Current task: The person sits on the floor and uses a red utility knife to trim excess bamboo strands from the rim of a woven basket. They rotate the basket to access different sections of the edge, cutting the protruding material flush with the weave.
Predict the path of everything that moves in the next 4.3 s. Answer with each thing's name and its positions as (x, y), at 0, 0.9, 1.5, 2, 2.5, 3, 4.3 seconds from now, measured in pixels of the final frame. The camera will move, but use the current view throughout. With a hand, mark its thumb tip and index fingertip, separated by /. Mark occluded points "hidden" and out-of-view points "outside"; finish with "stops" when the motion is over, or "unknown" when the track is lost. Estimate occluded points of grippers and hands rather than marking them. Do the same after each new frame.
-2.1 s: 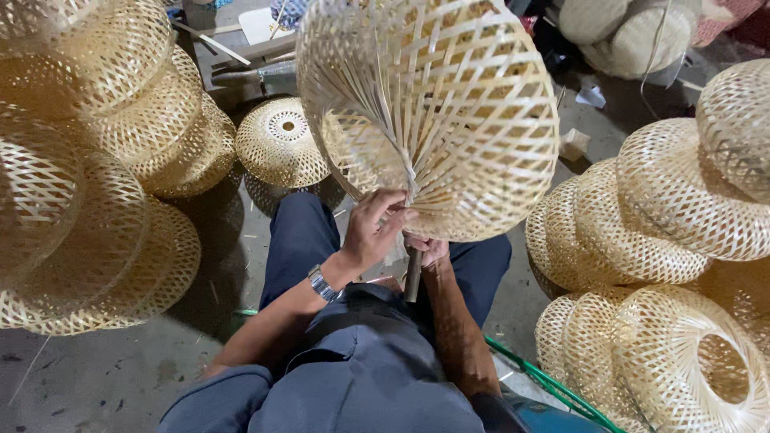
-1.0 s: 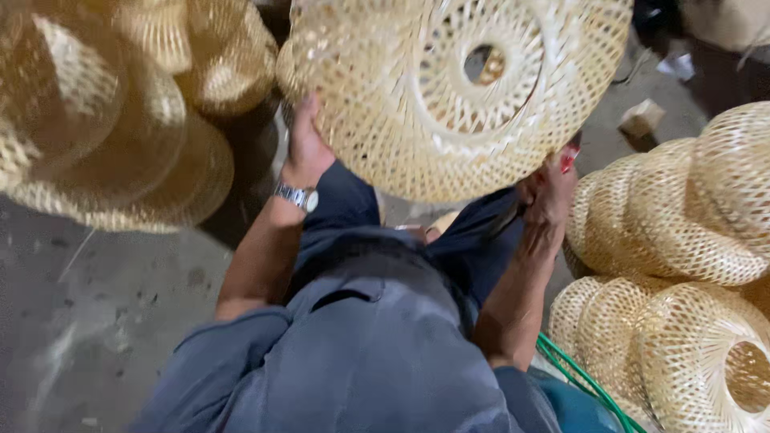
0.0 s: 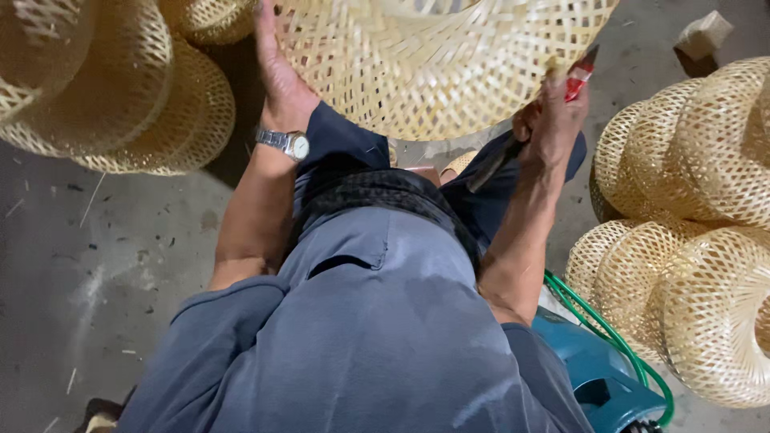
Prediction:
woven bamboo basket: (439, 24) (397, 33) (388, 7) outside outside outside outside
red utility knife: (576, 82) (517, 101) (506, 105) (547, 85) (542, 87) (529, 92) (473, 173)
left hand: (260, 14)/outside (291, 80)/(269, 59) (398, 40)/(358, 32) outside outside outside (494, 61)/(430, 1)
right hand: (555, 73)/(554, 76) (481, 103)/(494, 77) (458, 108)/(497, 54) (515, 70)/(537, 36) (503, 67)/(529, 26) (523, 71)/(502, 72) (495, 122)/(481, 131)

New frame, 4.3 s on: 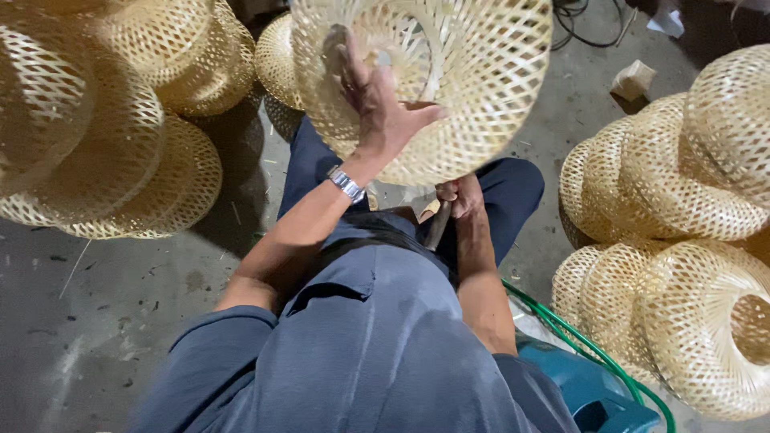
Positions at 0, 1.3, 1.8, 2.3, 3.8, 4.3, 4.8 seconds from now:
woven bamboo basket: (419, 66) (385, 27) outside (321, 3) outside stops
woven bamboo basket: (712, 331) (712, 331) (712, 331) (712, 331) (712, 331) (712, 331) outside
red utility knife: (445, 207) (444, 214) (447, 212) (454, 208) (488, 121) (684, 129) outside
left hand: (448, 110)/(390, 66) (421, 122)/(390, 83) (436, 16)/outside (355, 8)/outside (377, 122)/(357, 82) outside outside
right hand: (459, 160)/(448, 169) (457, 159)/(435, 171) (459, 161)/(433, 173) (457, 177)/(440, 184) (471, 117)/(465, 131) (674, 139)/(686, 146) (742, 246)/outside

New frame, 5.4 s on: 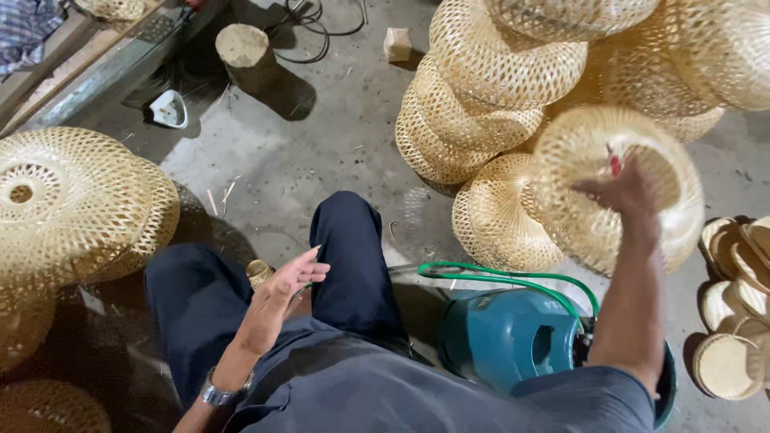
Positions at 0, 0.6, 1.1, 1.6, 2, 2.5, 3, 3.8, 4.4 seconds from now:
woven bamboo basket: (617, 192) (211, 177) (158, 259) (165, 242) (127, 272) (52, 300) (14, 323) (56, 281) (105, 252)
red utility knife: (615, 165) (223, 245) (272, 199) (254, 217) (240, 248) (211, 256) (173, 268) (297, 246) (230, 221)
left hand: (286, 278)/(315, 250) (132, 305)/(114, 253) outside/(5, 357) outside outside/(19, 288) outside outside outside outside
right hand: (569, 187)/(632, 155) (238, 285)/(193, 193) (253, 211)/(260, 211) (227, 245)/(237, 228) (213, 287)/(207, 219) (223, 234)/(218, 203) (158, 276)/(123, 225) (264, 186)/(259, 151) (218, 228)/(206, 175)

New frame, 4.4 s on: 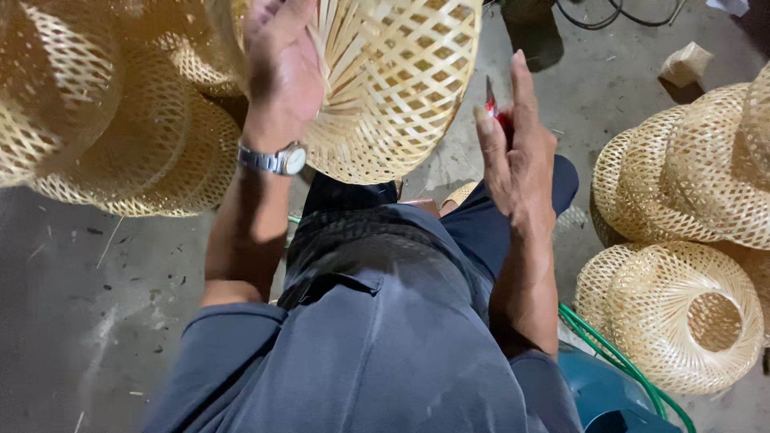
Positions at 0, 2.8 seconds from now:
right hand: (483, 116)/(522, 65) (481, 122)/(491, 91)

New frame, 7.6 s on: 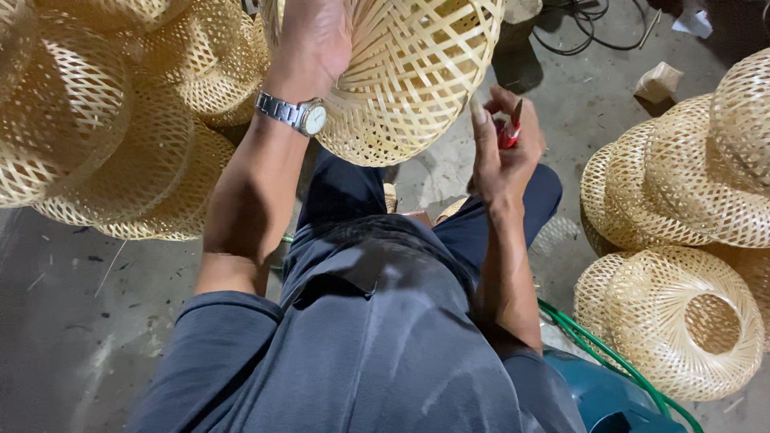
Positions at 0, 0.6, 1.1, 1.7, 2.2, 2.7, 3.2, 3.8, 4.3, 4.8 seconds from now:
woven bamboo basket: hidden (385, 57) (393, 62) (366, 58) (368, 56) (364, 56) (367, 56) (375, 62) (385, 64) (391, 62)
red utility knife: (509, 133) (493, 137) (496, 148) (492, 145) (498, 144) (493, 149) (486, 154) (550, 134) (517, 139) (508, 151)
right hand: (478, 112)/(492, 92) (458, 116)/(484, 98) (457, 118)/(493, 77) (447, 122)/(482, 92) (445, 117)/(483, 87) (440, 122)/(476, 96) (439, 124)/(472, 102) (518, 106)/(520, 89) (475, 118)/(487, 91) (462, 126)/(482, 100)

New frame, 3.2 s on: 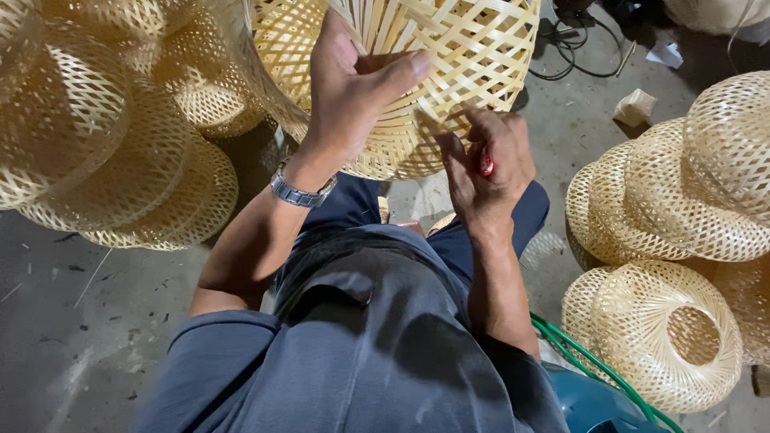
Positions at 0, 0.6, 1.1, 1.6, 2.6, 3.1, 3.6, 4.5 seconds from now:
woven bamboo basket: (379, 66) (386, 72) (395, 75) (400, 74) (347, 50) (302, 46) (293, 46) (316, 55)
red utility knife: (485, 161) (543, 146) (513, 148) (505, 159) (488, 153) (410, 164) (451, 67) (448, 98)
left hand: (423, 62)/(395, 9) (363, 25)/(365, 10) (345, 20)/(352, 18) (345, 26)/(362, 10) (383, 41)/(360, 5) (320, 20)/outside (339, 38)/(305, 8) (338, 37)/(327, 32)
right hand: (441, 132)/(473, 112) (514, 119)/(516, 104) (475, 128)/(487, 104) (463, 135)/(482, 112) (510, 121)/(476, 131) (419, 162)/(406, 151) (439, 95)/(446, 70) (453, 103)/(444, 79)

